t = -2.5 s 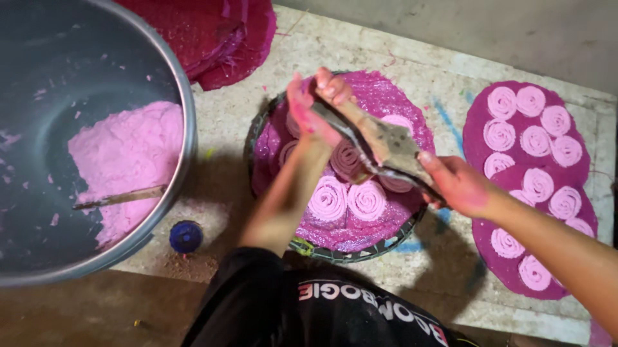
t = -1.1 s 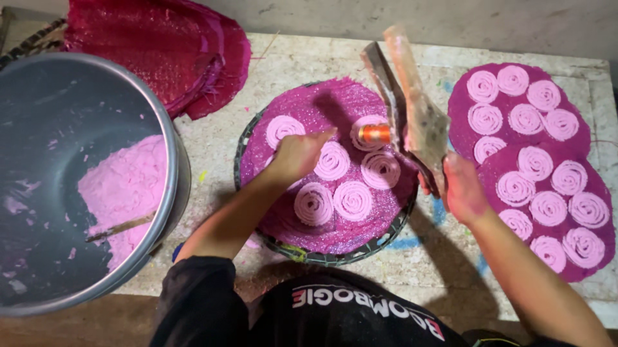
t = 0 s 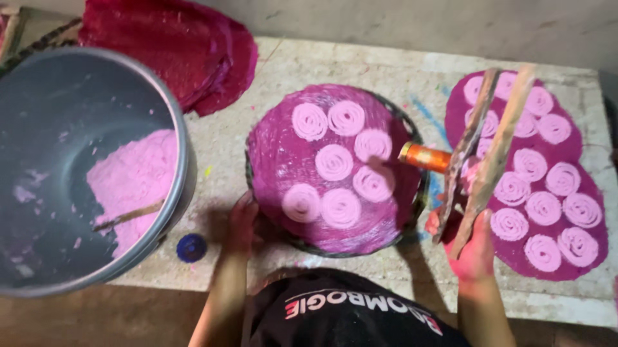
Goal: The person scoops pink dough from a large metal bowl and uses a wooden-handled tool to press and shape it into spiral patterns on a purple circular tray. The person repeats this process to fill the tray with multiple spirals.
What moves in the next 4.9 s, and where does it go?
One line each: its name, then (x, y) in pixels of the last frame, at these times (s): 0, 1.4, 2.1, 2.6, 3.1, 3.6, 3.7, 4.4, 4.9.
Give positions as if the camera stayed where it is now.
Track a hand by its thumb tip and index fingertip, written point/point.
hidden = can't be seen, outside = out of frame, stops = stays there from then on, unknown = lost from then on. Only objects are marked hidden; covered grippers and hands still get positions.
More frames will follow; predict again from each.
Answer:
wooden dough press: (475, 164) (298, 168) (278, 156) (313, 155) (278, 166) (298, 117) (289, 115) (276, 189) (314, 175)
left hand: (260, 205)/(266, 199) (221, 133)/(232, 142) (194, 117)/(207, 129) (230, 113)/(241, 125) (192, 120)/(204, 134) (204, 56)/(220, 73) (191, 57)/(208, 74) (182, 147)/(199, 161) (237, 129)/(246, 141)
right hand: (494, 211)/(440, 198) (326, 169)/(341, 182) (309, 162)/(315, 168) (342, 157)/(361, 173) (312, 167)/(314, 172) (335, 123)/(353, 136) (326, 122)/(344, 135) (318, 190)/(332, 201) (347, 177)/(363, 196)

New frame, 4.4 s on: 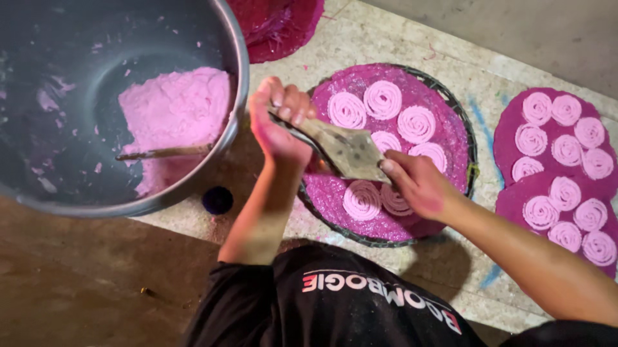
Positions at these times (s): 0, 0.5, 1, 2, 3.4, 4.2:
wooden dough press: (346, 151) (378, 146) (444, 166) (259, 315) outside outside
thin wooden spatula: (164, 152) (164, 152) (164, 152) (164, 152) (164, 152) (178, 159)
left hand: (263, 85)/(275, 104) (310, 79)/(316, 95) (350, 202)/(346, 145) (233, 219)/(217, 173) outside outside
right hand: (384, 162)/(392, 177) (412, 155)/(418, 178) (465, 223)/(441, 226) outside (77, 138)/(62, 122) (127, 178)/(118, 175)

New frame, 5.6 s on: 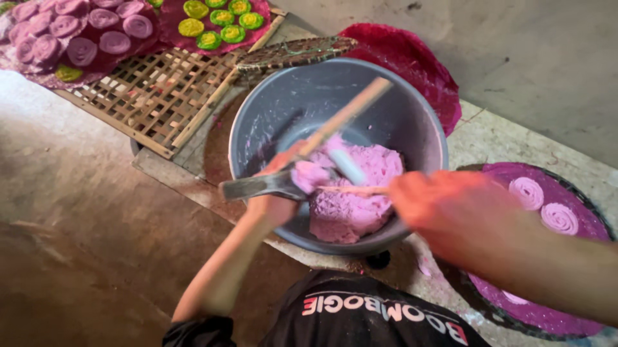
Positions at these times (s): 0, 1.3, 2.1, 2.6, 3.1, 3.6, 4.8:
wooden dough press: (301, 175) (255, 103) (458, 254) (611, 247) (616, 243) (576, 230) (602, 240)
thin wooden spatula: (354, 190) (330, 186) (321, 206) stops
left hand: (316, 184)/(311, 147) (252, 104)/(259, 100) (453, 258)/(453, 248) (606, 284)/(605, 266) (562, 175)/(586, 169) (515, 166)/(527, 168) (537, 164)/(557, 166)
right hand: (420, 211)/(404, 190) (368, 203)/(354, 184) (509, 279)/(516, 269) outside outside/(615, 302) (613, 255)/(589, 282) outside

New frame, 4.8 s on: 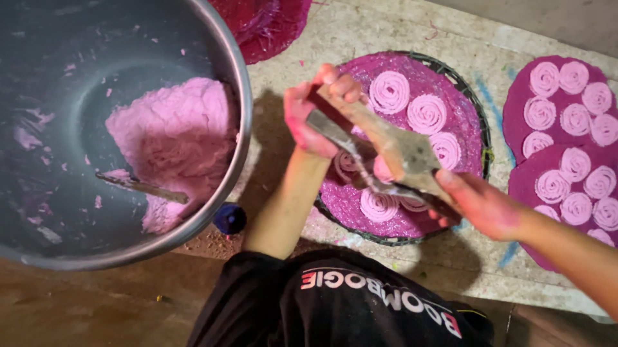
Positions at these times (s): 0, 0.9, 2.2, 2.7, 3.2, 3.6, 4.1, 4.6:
wooden dough press: (394, 159) (404, 164) (387, 140) (488, 169) (408, 168) (375, 143) (358, 144) (358, 144)
left hand: (301, 84)/(324, 81) (310, 86)/(338, 85) (332, 168)/(328, 135) (342, 182)/(351, 161) (296, 119)/(348, 87) (292, 86)/(315, 94) (269, 86)/(294, 94) (261, 79)/(289, 90)
right hand: (443, 171)/(428, 202) (454, 176)/(439, 213) (432, 163)/(407, 187) (512, 217)/(457, 186) (452, 189)/(411, 206) (412, 157)/(411, 185) (395, 159)/(403, 188) (398, 159)/(391, 177)

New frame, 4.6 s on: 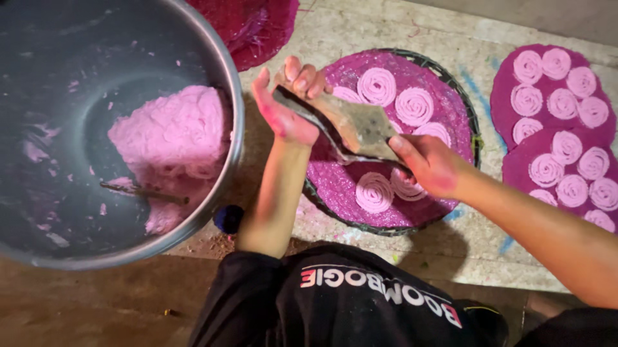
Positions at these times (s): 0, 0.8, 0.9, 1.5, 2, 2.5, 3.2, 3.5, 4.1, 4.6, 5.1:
wooden dough press: (357, 130) (356, 139) (368, 147) (357, 111) (372, 160) (397, 108) (409, 102) (427, 132) (488, 160) (504, 173) (512, 157)
left hand: (263, 72)/(289, 81) (261, 81)/(288, 88) (278, 92)/(304, 99) (270, 52)/(295, 62) (293, 101)/(315, 111) (332, 39)/(356, 47) (354, 123)/(354, 101) (336, 145)/(353, 126) (348, 135)/(360, 116) (171, 106)/(167, 93) (342, 156)/(355, 129)
right hand: (397, 143)/(392, 163) (396, 147)/(398, 179) (409, 155)/(413, 189) (396, 122)/(391, 133) (413, 167)/(417, 200) (439, 123)/(434, 136) (447, 129)/(443, 146) (476, 174)/(442, 168) (514, 211)/(470, 198) (526, 224)/(482, 202) (537, 212)/(495, 186)

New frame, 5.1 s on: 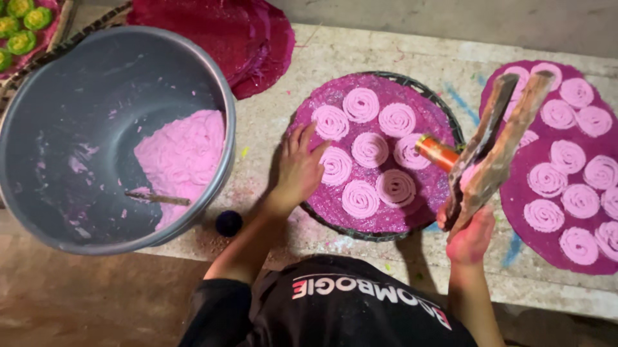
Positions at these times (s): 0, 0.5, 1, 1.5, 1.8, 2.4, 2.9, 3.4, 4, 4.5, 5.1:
wooden dough press: (481, 164) (479, 167) (168, 149) (152, 173) (152, 173) (152, 173) (152, 173) (152, 173) (152, 173) (72, 177) outside
purple round mesh mat with dough spirals: (370, 153) (370, 153) (370, 153) (370, 153) (358, 164) (355, 159) (463, 216) (522, 227) (522, 227) hidden hidden
left hand: (318, 166)/(327, 141) (322, 161)/(333, 139) (246, 238)/(256, 227) (255, 195)/(262, 183) (283, 155)/(277, 132) (292, 128)/(287, 129) (418, 147)/(426, 139) (478, 164)/(492, 152) (211, 279)/(207, 264) (84, 333)/(26, 318) outside
right hand: (495, 210)/(460, 189) (492, 212)/(456, 203) (221, 201)/(233, 159) (287, 173)/(301, 157) (408, 190)/(424, 190) (424, 173)/(426, 174) (585, 250)/(586, 249) (604, 329)/(617, 328) (235, 196)/(225, 178) (144, 212)/(107, 185) outside

